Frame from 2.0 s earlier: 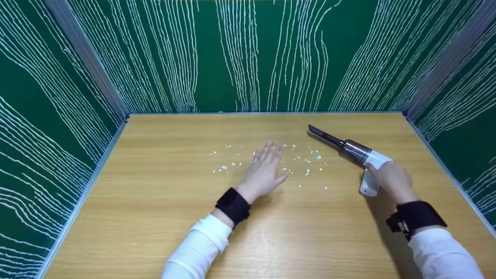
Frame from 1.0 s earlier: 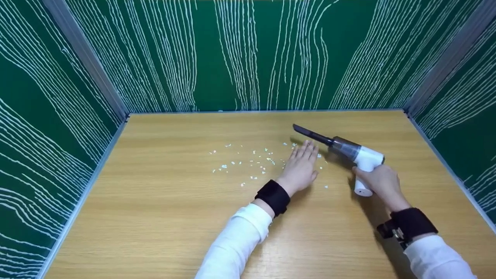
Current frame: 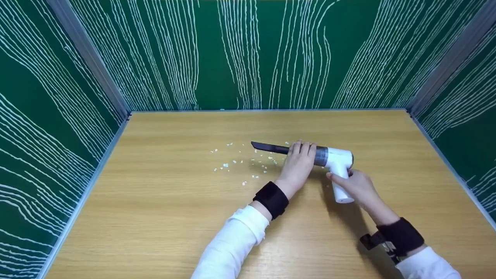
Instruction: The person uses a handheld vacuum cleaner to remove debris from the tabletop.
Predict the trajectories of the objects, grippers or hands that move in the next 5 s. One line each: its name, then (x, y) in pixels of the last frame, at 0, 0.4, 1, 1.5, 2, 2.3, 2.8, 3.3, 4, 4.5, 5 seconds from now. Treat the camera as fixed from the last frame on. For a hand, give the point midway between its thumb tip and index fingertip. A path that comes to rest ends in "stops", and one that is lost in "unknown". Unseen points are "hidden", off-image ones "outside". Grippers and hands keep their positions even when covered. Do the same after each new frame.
white handheld vacuum cleaner with black nozzle: (325, 157) (324, 156) (322, 170) (321, 178) (318, 180) (315, 181) (308, 179) (297, 172) (287, 167) (283, 167) (277, 167)
left hand: (319, 149) (317, 152) (314, 164) (314, 172) (311, 174) (310, 175) (302, 173) (292, 166) (283, 162) (278, 161) (273, 163)
right hand: (343, 175) (342, 170) (340, 180) (339, 190) (335, 192) (333, 192) (324, 189) (312, 183) (301, 176) (296, 177) (291, 176)

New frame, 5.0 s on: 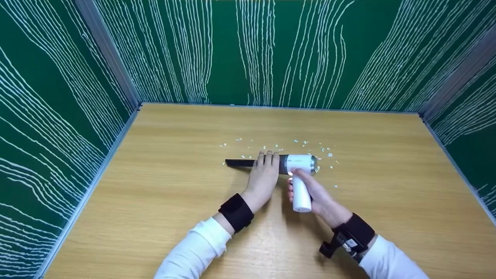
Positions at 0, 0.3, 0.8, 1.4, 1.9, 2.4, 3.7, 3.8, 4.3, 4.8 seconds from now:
white handheld vacuum cleaner with black nozzle: (287, 164) (285, 164) (283, 158) (277, 152) (275, 151) (283, 148) (283, 144) stops
left hand: (282, 159) (281, 158) (280, 152) (275, 146) (273, 144) (281, 142) stops
right hand: (300, 173) (298, 173) (295, 167) (287, 161) (285, 159) (291, 157) (293, 154) stops

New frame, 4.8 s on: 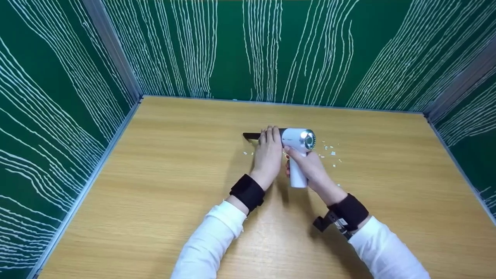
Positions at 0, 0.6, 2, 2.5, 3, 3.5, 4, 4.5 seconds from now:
white handheld vacuum cleaner with black nozzle: (285, 138) (293, 141) (298, 150) (299, 151) (310, 156) (316, 159) (321, 162) (320, 164)
left hand: (285, 136) (293, 137) (293, 146) (294, 148) (304, 153) (311, 156) (315, 160) (315, 160)
right hand: (296, 149) (305, 153) (311, 162) (312, 163) (325, 171) (334, 175) (339, 177) (338, 179)

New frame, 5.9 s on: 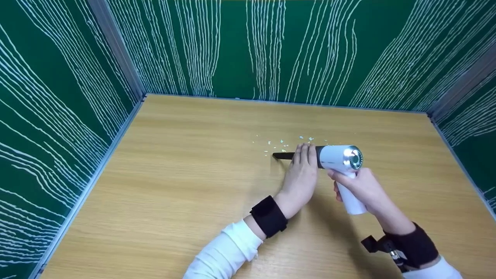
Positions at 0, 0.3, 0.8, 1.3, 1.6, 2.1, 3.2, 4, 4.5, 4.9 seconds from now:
white handheld vacuum cleaner with black nozzle: (323, 157) (321, 154) (317, 153) (316, 151) (313, 148) (312, 145) (323, 146) (318, 149) (317, 151) (321, 146)
left hand: (319, 154) (316, 152) (312, 149) (310, 147) (309, 145) (309, 142) (322, 143) (315, 147) (315, 147) (319, 145)
right hand: (340, 172) (337, 169) (331, 168) (330, 165) (328, 163) (327, 157) (338, 158) (333, 162) (331, 164) (336, 162)

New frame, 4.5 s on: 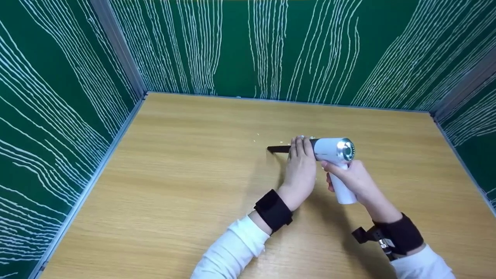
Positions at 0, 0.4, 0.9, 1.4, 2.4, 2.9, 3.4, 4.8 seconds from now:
white handheld vacuum cleaner with black nozzle: (319, 150) (323, 145) (324, 145) (326, 145) (337, 151) (339, 155) (333, 155) (311, 153)
left hand: (317, 146) (321, 144) (325, 143) (327, 143) (335, 146) (334, 151) (331, 151) (314, 145)
right hand: (333, 163) (338, 161) (340, 158) (342, 157) (353, 165) (356, 169) (350, 174) (319, 164)

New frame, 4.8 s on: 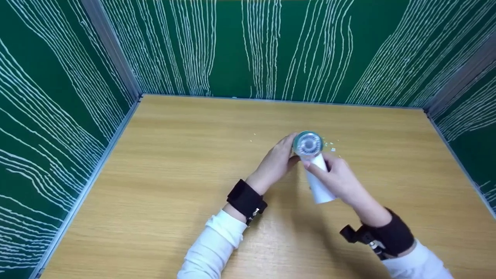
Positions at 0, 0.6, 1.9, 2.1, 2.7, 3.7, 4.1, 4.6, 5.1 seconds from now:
white handheld vacuum cleaner with black nozzle: (308, 151) (288, 161) (278, 171) (279, 173) (282, 177) (286, 185) (295, 183) (298, 180) (289, 177)
left hand: (311, 144) (294, 157) (290, 166) (293, 168) (298, 172) (303, 180) (312, 179) (315, 176) (306, 173)
right hand: (316, 162) (287, 180) (276, 193) (277, 195) (281, 199) (279, 204) (287, 197) (290, 196) (285, 196)

